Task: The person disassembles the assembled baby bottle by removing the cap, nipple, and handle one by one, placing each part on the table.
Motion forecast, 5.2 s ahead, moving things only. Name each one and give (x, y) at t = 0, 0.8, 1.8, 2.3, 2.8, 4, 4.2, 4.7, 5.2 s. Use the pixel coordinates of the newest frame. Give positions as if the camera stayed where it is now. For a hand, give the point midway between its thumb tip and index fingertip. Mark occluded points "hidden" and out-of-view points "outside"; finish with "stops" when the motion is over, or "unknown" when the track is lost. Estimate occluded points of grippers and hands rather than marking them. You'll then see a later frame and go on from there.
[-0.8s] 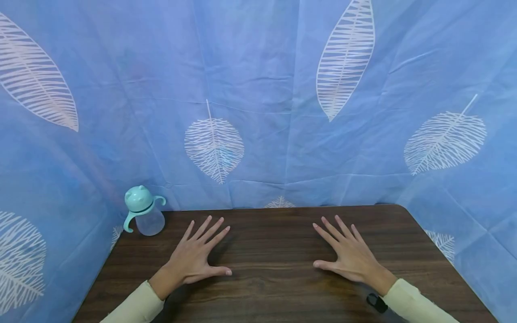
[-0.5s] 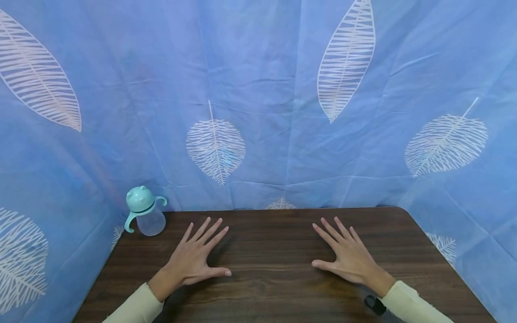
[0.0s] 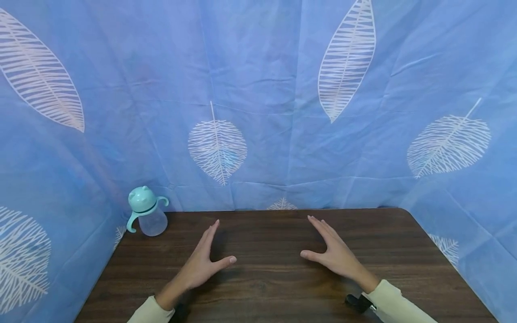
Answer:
clear baby bottle with mint handles: (150, 216) (150, 216) (150, 216) (151, 214) (164, 218) (223, 234) (227, 236) (246, 237) (263, 241)
mint domed bottle cap with ears: (142, 199) (142, 199) (142, 199) (143, 197) (156, 201) (219, 215) (225, 217) (244, 218) (263, 222)
left hand: (232, 236) (181, 231) (147, 210) (154, 215) (166, 216) (227, 228) (233, 229) (252, 231) (269, 234)
right hand: (311, 234) (275, 224) (233, 232) (226, 235) (226, 233) (241, 221) (246, 222) (265, 225) (283, 229)

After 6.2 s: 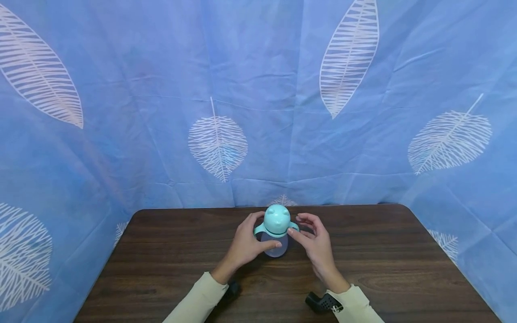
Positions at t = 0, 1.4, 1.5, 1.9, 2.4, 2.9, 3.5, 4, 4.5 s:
right hand: (300, 222) (275, 212) (276, 212) (273, 210) stops

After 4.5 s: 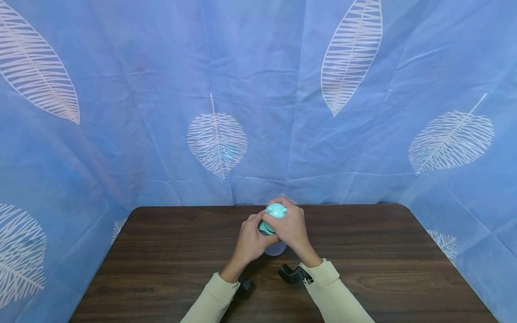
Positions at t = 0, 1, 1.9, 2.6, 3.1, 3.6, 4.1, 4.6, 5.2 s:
right hand: (271, 209) (270, 209) (268, 209) (282, 208) (283, 217) stops

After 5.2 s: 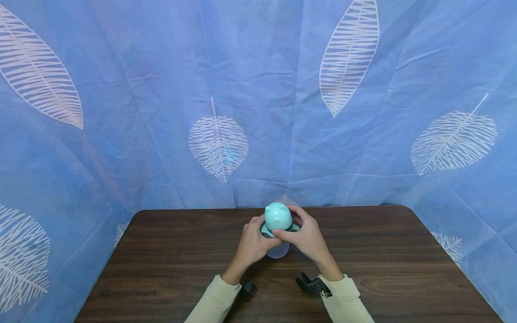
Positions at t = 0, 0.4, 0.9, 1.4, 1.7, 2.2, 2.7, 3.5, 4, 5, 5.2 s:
mint domed bottle cap with ears: (278, 216) (277, 216) (277, 215) (278, 214) (278, 213) (279, 213) (282, 212) (285, 210) (286, 209) (294, 206) (297, 205)
right hand: (284, 217) (283, 217) (283, 216) (284, 215) (284, 214) (286, 213) (288, 213) (291, 212) (293, 211) (301, 207) (304, 206)

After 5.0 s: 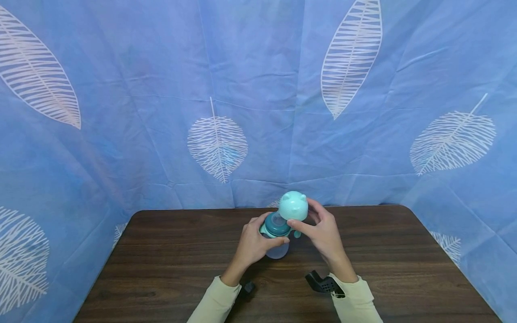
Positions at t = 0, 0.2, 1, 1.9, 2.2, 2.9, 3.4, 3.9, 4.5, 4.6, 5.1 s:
mint domed bottle cap with ears: (293, 206) (297, 205) (312, 202) (331, 200) (335, 201) (339, 206) (339, 209) (338, 213) (336, 218) (336, 219) (335, 223)
right hand: (300, 207) (303, 206) (317, 207) (338, 200) (342, 201) (346, 206) (348, 209) (346, 211) (343, 218) (343, 219) (342, 222)

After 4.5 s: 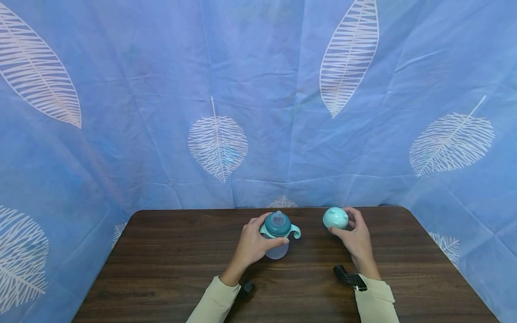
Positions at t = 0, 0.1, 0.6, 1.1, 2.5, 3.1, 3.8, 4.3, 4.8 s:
mint domed bottle cap with ears: (335, 219) (335, 220) (334, 223) (333, 227) stops
right hand: (343, 218) (342, 219) (341, 222) (339, 226) (339, 229) (341, 226) (335, 210) (307, 212) (285, 220)

